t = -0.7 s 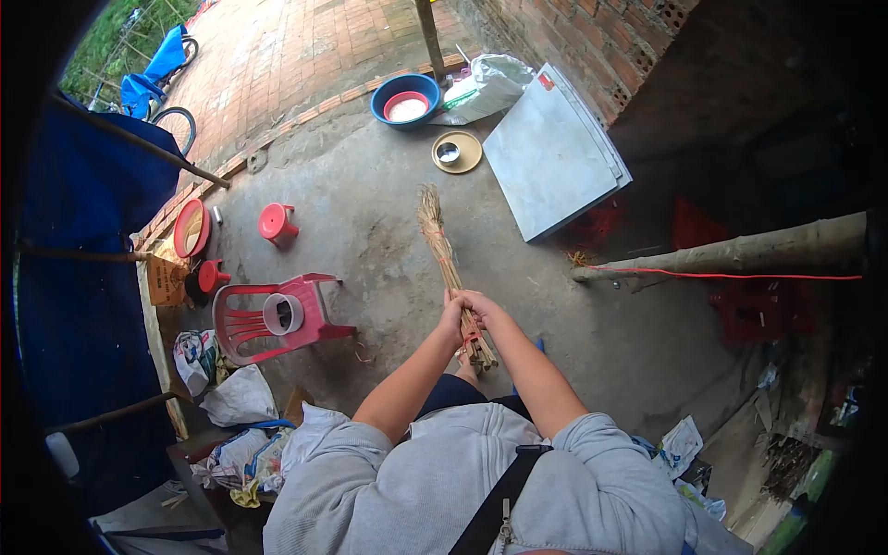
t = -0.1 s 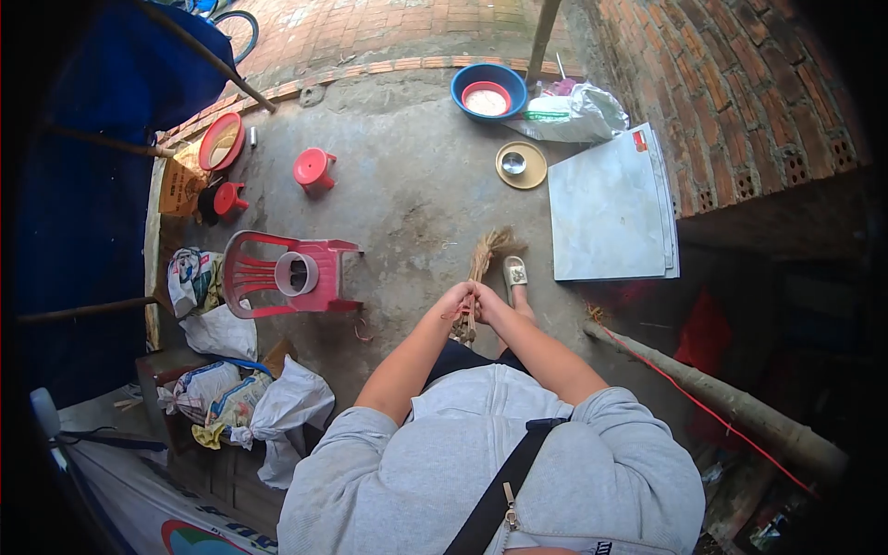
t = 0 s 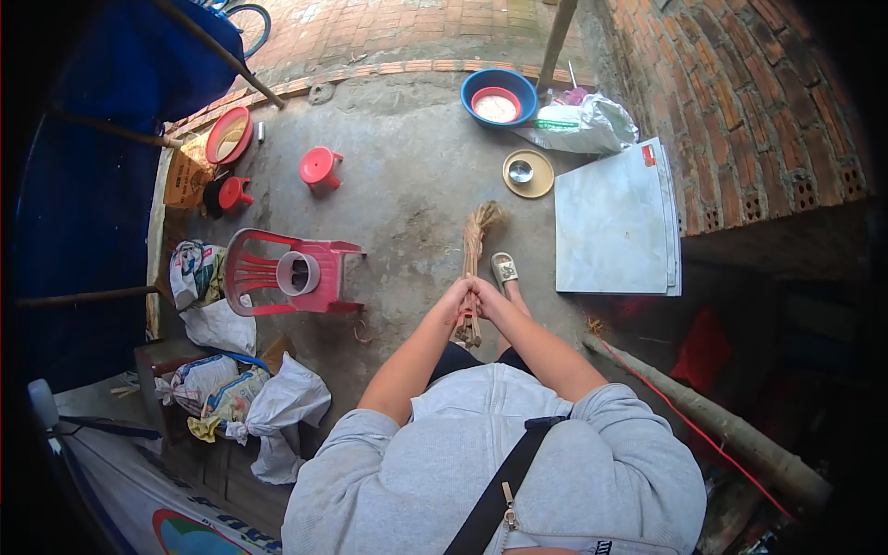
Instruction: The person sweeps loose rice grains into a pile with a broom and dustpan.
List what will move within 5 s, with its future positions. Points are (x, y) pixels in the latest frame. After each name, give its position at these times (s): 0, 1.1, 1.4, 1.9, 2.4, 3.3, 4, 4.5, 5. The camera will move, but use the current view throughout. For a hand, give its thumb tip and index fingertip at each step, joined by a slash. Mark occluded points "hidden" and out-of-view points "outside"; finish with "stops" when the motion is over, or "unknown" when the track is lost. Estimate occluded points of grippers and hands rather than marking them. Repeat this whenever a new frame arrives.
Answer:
short straw hand broom: (472, 266) (402, 197) (343, 237) (385, 175) (360, 195) (312, 187) (366, 99) (365, 81) (381, 44)
left hand: (460, 277)/(469, 291) (399, 220)/(401, 224) (360, 238)/(367, 240) (373, 200)/(374, 204) (379, 184)/(382, 186) (324, 179)/(323, 183) (351, 104)/(350, 107) (375, 87)/(377, 90) (365, 40)/(362, 42)
right hand: (468, 272)/(458, 282) (397, 219)/(401, 226) (362, 246)/(367, 254) (384, 207)/(377, 212) (374, 192)/(369, 201) (315, 188)/(316, 197) (362, 107)/(353, 115) (375, 85)/(366, 88) (374, 43)/(367, 50)

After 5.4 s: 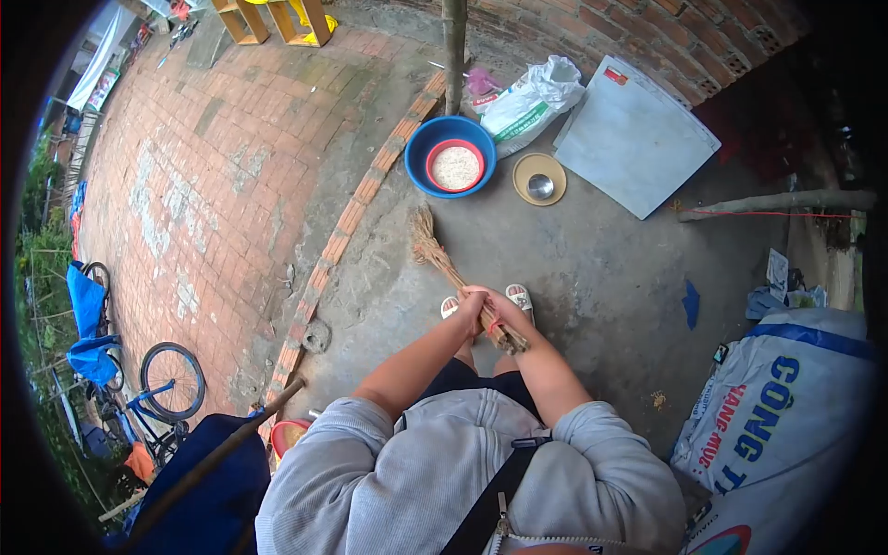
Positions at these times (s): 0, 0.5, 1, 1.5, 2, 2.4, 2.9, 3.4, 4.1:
short straw hand broom: (458, 282) (518, 273) (597, 298) (685, 290) (680, 310) (665, 228) (735, 269) (710, 253) (680, 317)
left hand: (487, 298)/(488, 299) (508, 286)/(514, 290) (617, 315)/(620, 318) (690, 309)/(688, 310) (693, 300)/(689, 305) (674, 234)/(674, 240) (738, 270)/(739, 275) (712, 267)/(713, 270) (687, 330)/(690, 332)
right hand: (485, 284)/(478, 294) (495, 274)/(497, 285) (611, 309)/(613, 316) (679, 289)/(674, 289) (661, 299)/(653, 294) (645, 226)/(640, 229) (721, 264)/(719, 266) (696, 265)/(701, 269) (665, 325)/(671, 330)

